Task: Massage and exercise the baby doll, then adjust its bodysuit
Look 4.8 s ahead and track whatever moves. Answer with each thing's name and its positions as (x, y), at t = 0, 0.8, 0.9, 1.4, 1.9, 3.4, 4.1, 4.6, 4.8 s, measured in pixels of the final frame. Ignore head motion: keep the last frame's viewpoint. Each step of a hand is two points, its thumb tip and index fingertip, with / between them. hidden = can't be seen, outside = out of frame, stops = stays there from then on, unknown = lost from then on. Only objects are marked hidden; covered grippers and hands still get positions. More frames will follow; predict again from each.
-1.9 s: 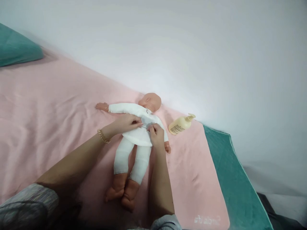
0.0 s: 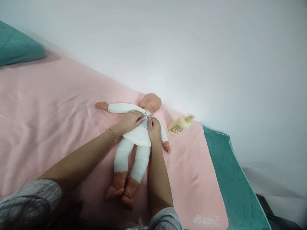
left hand: (145, 118)/(145, 118) (145, 119)/(146, 115) (145, 119)/(147, 115) (143, 121)/(145, 120) (134, 134)/(136, 139) (141, 126)/(142, 129) (141, 123)/(143, 126) (143, 114)/(145, 114) (144, 115)/(144, 117)
right hand: (150, 118)/(146, 117) (149, 118)/(147, 114) (149, 118)/(146, 114) (158, 125)/(153, 122) (143, 139)/(140, 141) (148, 129)/(145, 132) (149, 127)/(147, 130) (157, 115)/(153, 120) (154, 114)/(150, 118)

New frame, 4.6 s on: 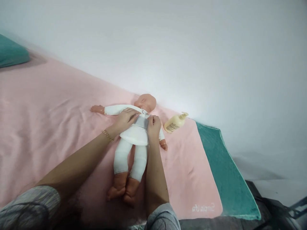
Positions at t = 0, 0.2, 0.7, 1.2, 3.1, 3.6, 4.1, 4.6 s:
right hand: (152, 115)/(149, 120) (150, 114)/(146, 118) (150, 117)/(146, 119) (147, 117)/(143, 118) (147, 134)/(142, 138) (141, 138)/(137, 142) (144, 133)/(140, 137) (146, 130)/(142, 133)

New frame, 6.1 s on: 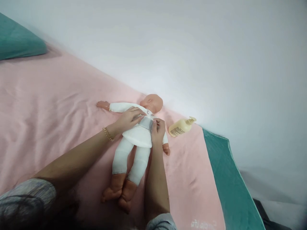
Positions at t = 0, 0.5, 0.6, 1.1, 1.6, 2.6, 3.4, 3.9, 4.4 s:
left hand: (144, 117)/(146, 117) (146, 120)/(145, 120) (145, 119)/(146, 120) (146, 121)/(147, 118) (145, 121)/(148, 118) (145, 120)/(147, 116) (142, 134)/(136, 138) unknown
right hand: (155, 121)/(153, 121) (152, 117)/(148, 120) (153, 118)/(148, 120) (151, 118)/(148, 118) (151, 119)/(149, 116) (150, 119)/(147, 115) (147, 137)/(142, 139) (143, 141)/(138, 144) (146, 136)/(143, 137)

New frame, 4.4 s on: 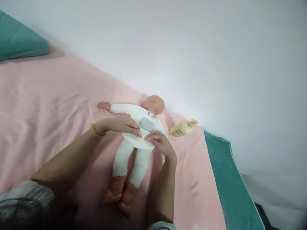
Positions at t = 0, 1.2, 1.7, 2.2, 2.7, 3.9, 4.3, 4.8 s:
right hand: (147, 138)/(143, 139) (149, 131)/(146, 134) (150, 130)/(147, 134) (154, 122)/(152, 119) (153, 120)/(148, 121) (151, 121)/(148, 117) stops

